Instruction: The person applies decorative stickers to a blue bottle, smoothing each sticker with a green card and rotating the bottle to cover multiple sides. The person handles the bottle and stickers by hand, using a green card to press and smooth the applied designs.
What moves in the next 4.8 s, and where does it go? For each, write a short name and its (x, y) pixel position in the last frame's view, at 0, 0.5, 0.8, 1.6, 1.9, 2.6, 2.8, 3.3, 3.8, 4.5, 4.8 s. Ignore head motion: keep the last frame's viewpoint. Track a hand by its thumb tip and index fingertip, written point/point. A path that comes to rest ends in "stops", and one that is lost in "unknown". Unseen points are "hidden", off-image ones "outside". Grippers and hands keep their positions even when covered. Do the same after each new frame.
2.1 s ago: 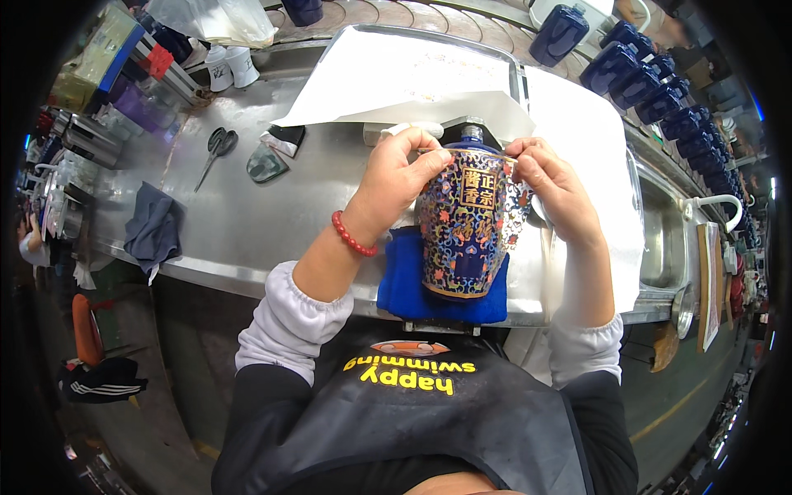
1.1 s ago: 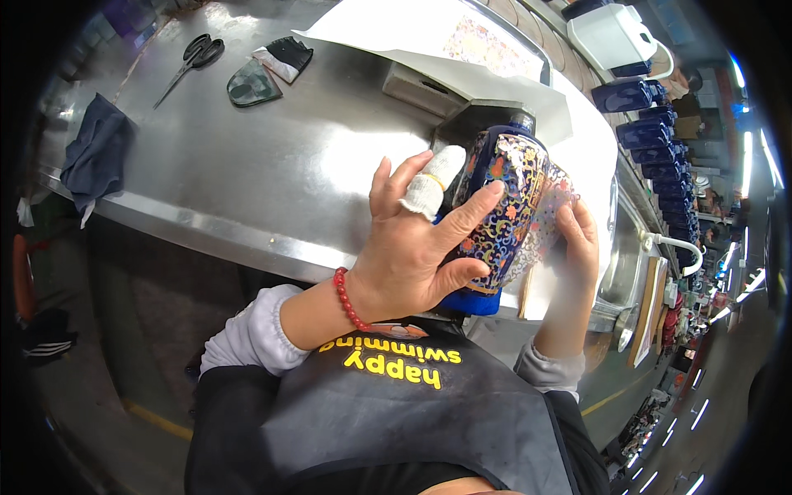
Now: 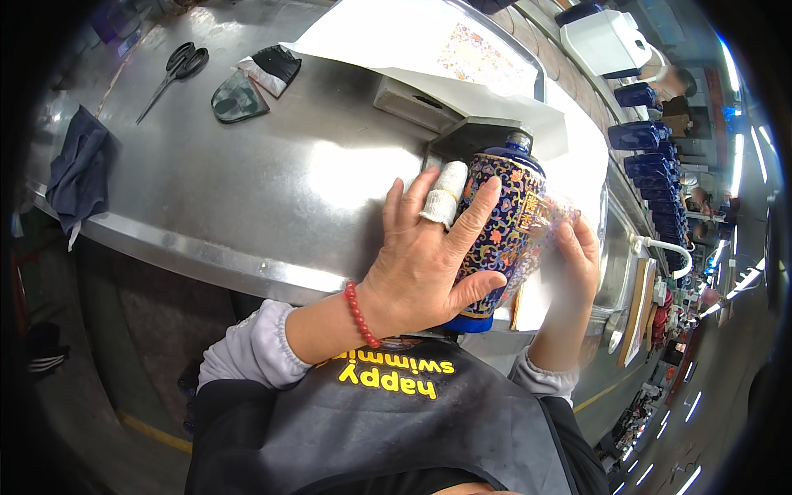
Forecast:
colorful patterned sticker: (505, 233) (502, 233) (491, 233) (490, 238) (490, 235) (486, 234) (488, 233) stops
green scraper card: hidden hidden (534, 253) (520, 278) (520, 277) (524, 275) hidden hidden hidden hidden hidden
left hand: (502, 285)/(492, 186) (498, 284)/(500, 187) (490, 276)/(486, 185) (475, 296)/(495, 187) (476, 297)/(498, 190) (452, 309)/(452, 220) (476, 320)/(448, 207) (458, 307)/(449, 208) (455, 291)/(447, 211) (484, 320)/(498, 234) (494, 298)/(485, 194)
right hand: (562, 226)/(547, 203) (551, 220)/(537, 201) (535, 212)/(529, 216) (480, 311)/(519, 221) (480, 309)/(522, 222) (495, 295)/(539, 215) (493, 299)/(531, 220) (494, 301)/(531, 221) (495, 301)/(530, 222) (488, 307)/(527, 226) (486, 306)/(523, 228)

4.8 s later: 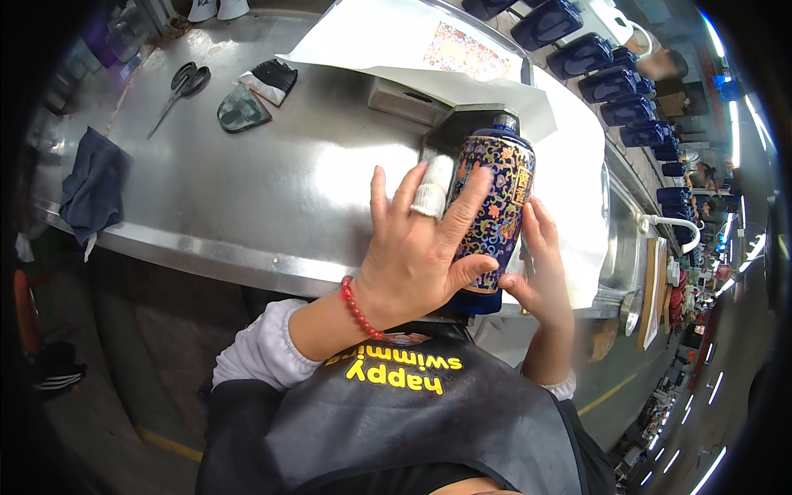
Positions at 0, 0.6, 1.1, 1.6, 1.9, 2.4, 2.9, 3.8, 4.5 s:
green scraper card: hidden hidden (528, 241) (522, 252) (520, 253) hidden hidden hidden (537, 217)
left hand: (497, 272)/(476, 172) (508, 238)/(480, 141) (465, 301)/(467, 191) (472, 275)/(489, 179) (471, 278)/(487, 176) (472, 266)/(473, 150) (470, 258)/(468, 137) (451, 272)/(490, 151) (454, 270)/(475, 145)
right hand: (492, 285)/(520, 205) (492, 286)/(514, 206) (509, 256)/(521, 202) (486, 281)/(511, 196) (483, 286)/(510, 193) (482, 281)/(517, 169) (483, 274)/(520, 161) (484, 281)/(522, 166) (539, 217)/(544, 188)

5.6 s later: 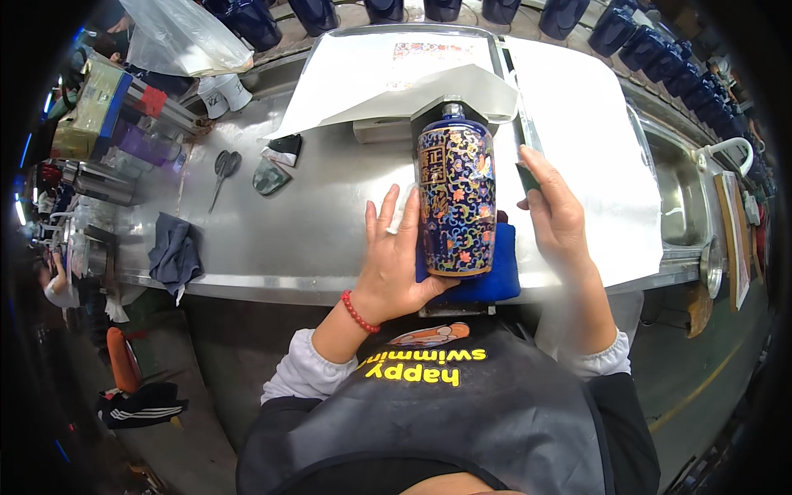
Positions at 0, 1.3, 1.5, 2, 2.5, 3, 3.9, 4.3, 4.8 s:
green scraper card: (528, 181) (512, 168) stops
left hand: (462, 281)/(412, 190) (439, 137)/(449, 129) (440, 131)/(448, 132) (446, 142)/(451, 139) (445, 147)/(452, 137) (449, 144)/(450, 138) (436, 141)/(444, 137) stops
right hand: (531, 192)/(527, 157) (509, 151)/(496, 135) stops

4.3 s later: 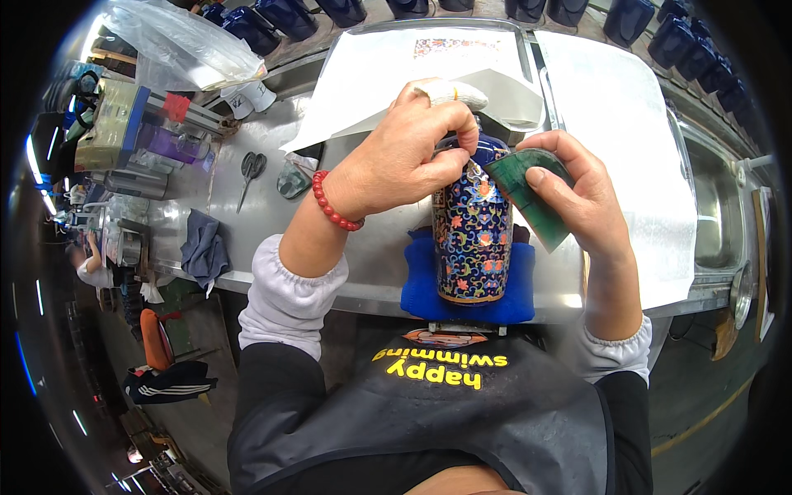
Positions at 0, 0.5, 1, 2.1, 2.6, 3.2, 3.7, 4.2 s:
green scraper card: (532, 193) (534, 194) (535, 193) (521, 145) (520, 139) (518, 137) (517, 134) (522, 139)
left hand: (453, 159)/(461, 151) (454, 156)/(463, 152) (448, 168)/(464, 160) (462, 183)/(444, 162) (467, 189)/(452, 165) (454, 183)/(451, 157) stops
right hand: (528, 171)/(519, 152) (529, 172)/(519, 153) (530, 173)/(521, 152) (506, 133)/(490, 108) (497, 125)/(481, 109) (495, 122)/(483, 109) (494, 119)/(478, 106) (501, 128)/(483, 116)

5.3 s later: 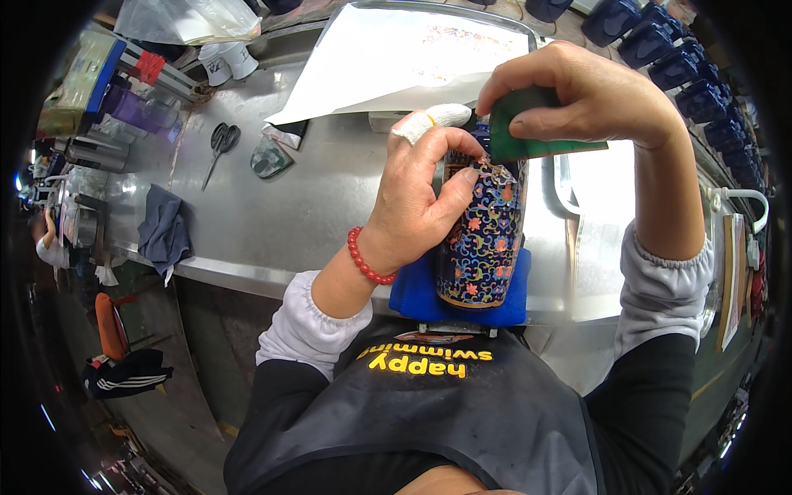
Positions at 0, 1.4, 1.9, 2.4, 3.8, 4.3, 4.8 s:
green scraper card: (535, 130) (553, 169) (547, 164) (575, 187) hidden hidden hidden
left hand: (467, 179)/(474, 157) (468, 172)/(483, 156) (474, 174)/(481, 162) (494, 154)/(496, 144) (515, 280)/(497, 173) (520, 278)/(485, 161) (527, 266)/(479, 138)
right hand: (521, 130)/(489, 110) (549, 155)/(531, 125) (533, 153)/(512, 127) (581, 169)/(568, 142) (531, 221)/(520, 169) (524, 224)/(523, 168) (527, 217)/(525, 153)

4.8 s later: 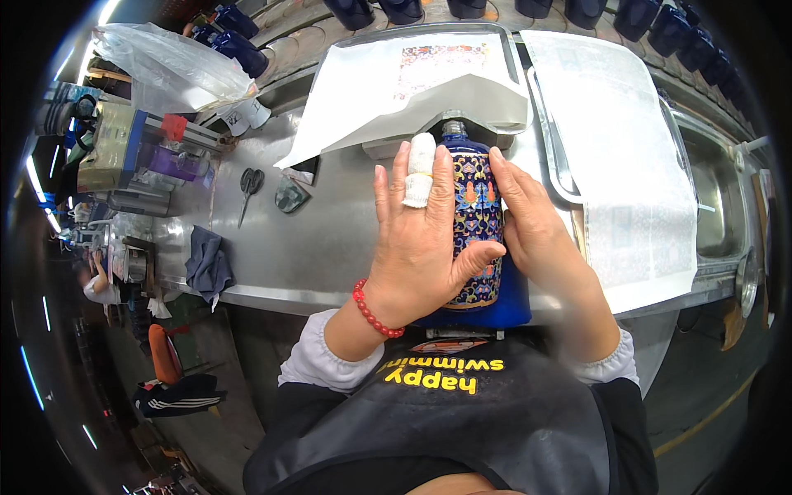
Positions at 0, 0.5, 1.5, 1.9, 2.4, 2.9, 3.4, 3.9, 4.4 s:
colorful patterned sticker: (470, 228) (474, 227) (474, 225) (461, 229) stops
left hand: (507, 262)/(440, 150) (514, 253)/(461, 146) (510, 247)/(462, 144) (472, 315)/(433, 217) (437, 271)/(409, 167) (448, 241)/(442, 160) (456, 152)/(448, 148) (457, 148)/(443, 146) (451, 150)/(441, 146)
right hand: (517, 215)/(492, 153) (509, 213)/(490, 153) (507, 212)/(490, 150) (502, 270)/(521, 183) (490, 307)/(504, 216) (489, 160)/(481, 141) (499, 165)/(490, 153) stops

